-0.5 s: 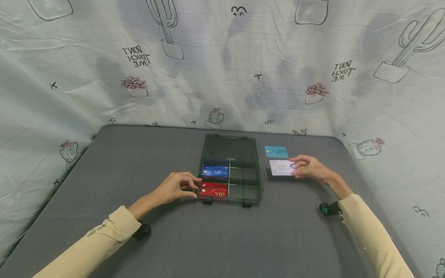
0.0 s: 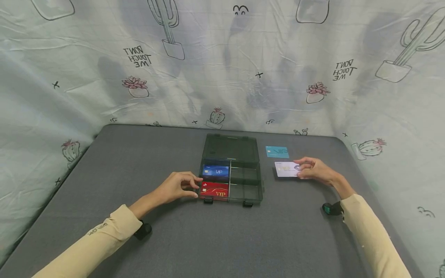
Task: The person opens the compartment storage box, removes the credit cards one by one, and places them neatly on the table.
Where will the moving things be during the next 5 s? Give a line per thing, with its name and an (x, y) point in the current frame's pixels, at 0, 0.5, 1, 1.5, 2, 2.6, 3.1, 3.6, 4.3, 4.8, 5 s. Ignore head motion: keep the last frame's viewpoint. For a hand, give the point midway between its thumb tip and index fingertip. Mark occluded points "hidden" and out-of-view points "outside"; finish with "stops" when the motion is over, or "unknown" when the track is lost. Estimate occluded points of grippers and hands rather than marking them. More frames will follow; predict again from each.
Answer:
right hand: (296, 171) (295, 171) (292, 167) (290, 166) (288, 166) (288, 167) (288, 168) (287, 168) (288, 168) (291, 162) (289, 163)

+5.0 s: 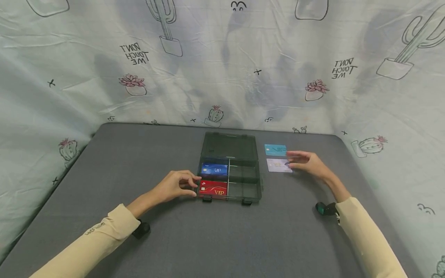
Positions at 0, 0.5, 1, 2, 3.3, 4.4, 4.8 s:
right hand: (288, 161) (284, 161) (278, 167) (253, 183) (226, 187) (219, 190) (221, 196)

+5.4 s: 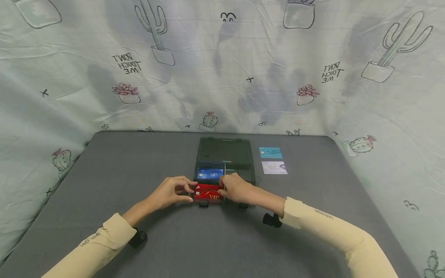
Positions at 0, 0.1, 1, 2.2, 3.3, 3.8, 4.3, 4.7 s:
red VIP card: (209, 192) (208, 192) (211, 193) (211, 190) (237, 191) (255, 192) (273, 198) (282, 197)
right hand: (217, 192) (217, 192) (214, 194) (214, 188) (244, 190) (262, 190) (280, 196) (289, 196)

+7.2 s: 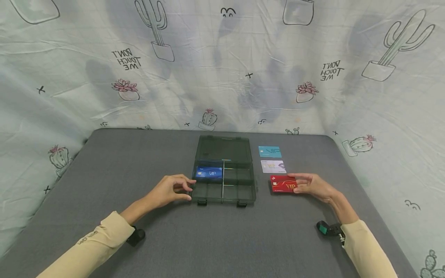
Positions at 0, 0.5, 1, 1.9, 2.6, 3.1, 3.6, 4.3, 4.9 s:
right hand: (291, 184) (292, 185) (287, 183) (286, 185) (287, 184) (294, 169) (281, 168) (251, 167) (226, 170)

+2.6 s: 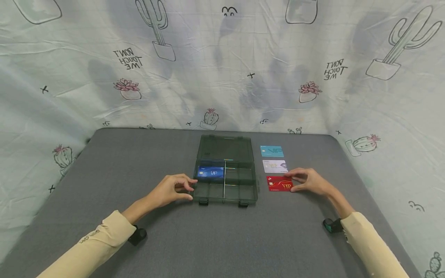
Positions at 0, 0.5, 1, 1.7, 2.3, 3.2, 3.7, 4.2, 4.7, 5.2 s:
right hand: (288, 184) (295, 169) (282, 168) (252, 167) (227, 169) (217, 172) (216, 178) unknown

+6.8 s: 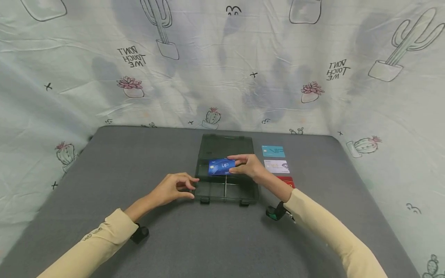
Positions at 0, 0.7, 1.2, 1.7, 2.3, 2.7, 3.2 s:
dark blue VIP card: (222, 167) (237, 170) (247, 177) (254, 190) (265, 216) (275, 222) (285, 218)
right hand: (227, 165) (243, 169) (254, 176) (263, 189) (272, 213) (282, 220) (293, 218)

